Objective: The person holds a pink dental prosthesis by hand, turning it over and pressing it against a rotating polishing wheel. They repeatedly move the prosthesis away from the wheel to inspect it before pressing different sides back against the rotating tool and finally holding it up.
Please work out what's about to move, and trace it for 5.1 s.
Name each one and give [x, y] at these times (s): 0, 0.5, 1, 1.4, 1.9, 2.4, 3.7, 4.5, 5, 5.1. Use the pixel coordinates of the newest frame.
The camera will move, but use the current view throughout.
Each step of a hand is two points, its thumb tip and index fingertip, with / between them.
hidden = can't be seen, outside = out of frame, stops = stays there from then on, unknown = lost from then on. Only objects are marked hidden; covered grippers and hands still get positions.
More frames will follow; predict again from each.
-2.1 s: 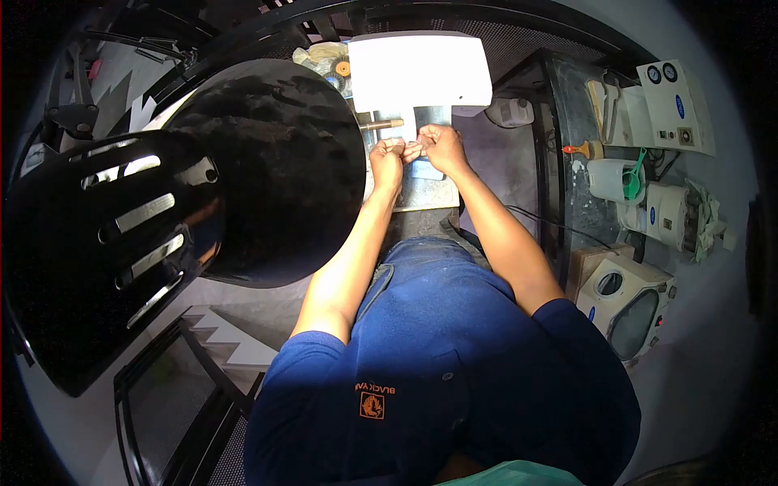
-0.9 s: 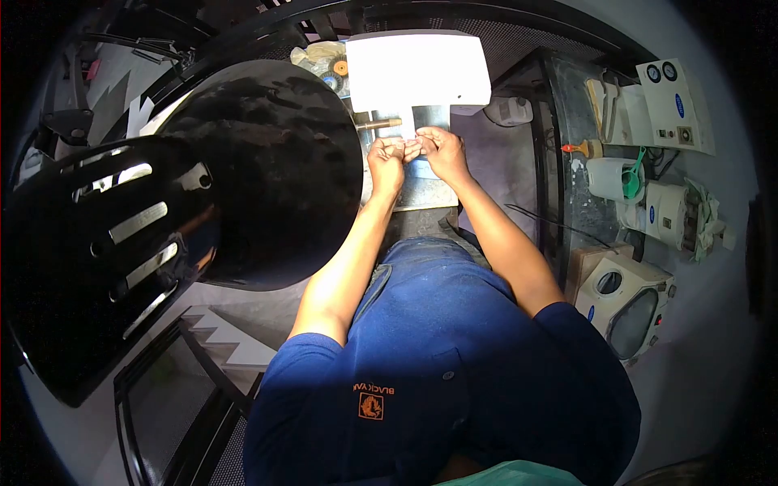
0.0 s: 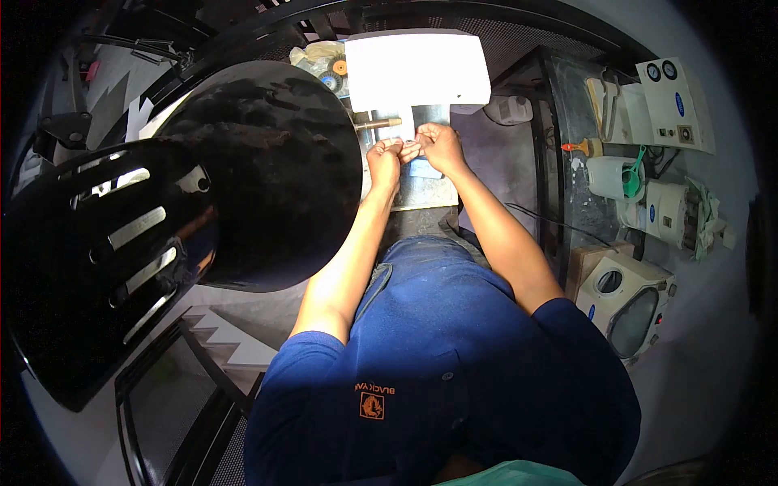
pink dental prosthesis: [408, 141] [409, 141] [408, 140] [409, 141] [408, 142] [408, 141] [408, 142] [408, 142] [393, 183] [391, 199]
right hand: [418, 133]/[415, 131] [419, 132]/[416, 132] [418, 133]/[417, 129] [421, 136]/[418, 130] [420, 136]/[419, 132] [417, 134]/[415, 130] [420, 136]/[418, 133] [416, 135]/[416, 132] [419, 180]/[417, 174] [416, 194]/[413, 190]

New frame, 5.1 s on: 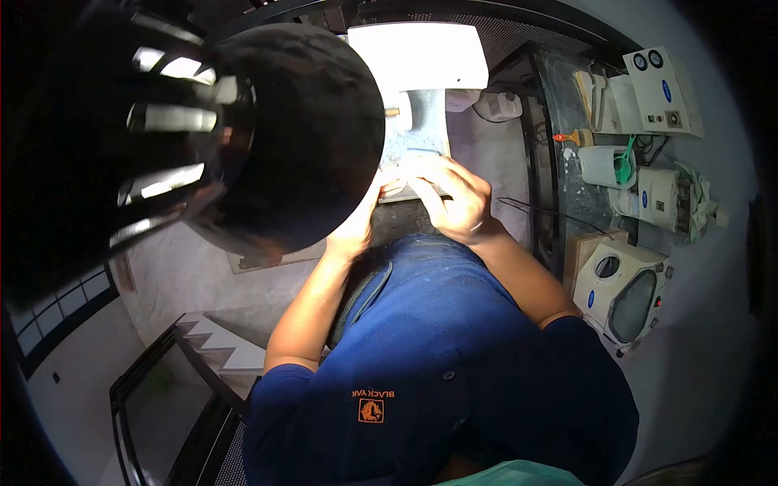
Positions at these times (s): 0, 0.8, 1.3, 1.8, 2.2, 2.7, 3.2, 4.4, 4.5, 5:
pink dental prosthesis: [396, 177] [346, 235] [325, 242] [324, 241] [330, 229] [386, 171] [404, 133] stops
left hand: [378, 181]/[375, 171] [328, 239]/[328, 227] [311, 246]/[309, 237] [308, 244]/[310, 235] [315, 233]/[316, 224] [374, 169]/[377, 165] [396, 127]/[400, 127] [399, 129]/[400, 127] stops
right hand: [421, 172]/[419, 167] [372, 231]/[370, 225] [354, 236]/[351, 232] [350, 237]/[347, 230] [357, 226]/[354, 217] [401, 167]/[400, 160] [415, 127]/[412, 124] stops

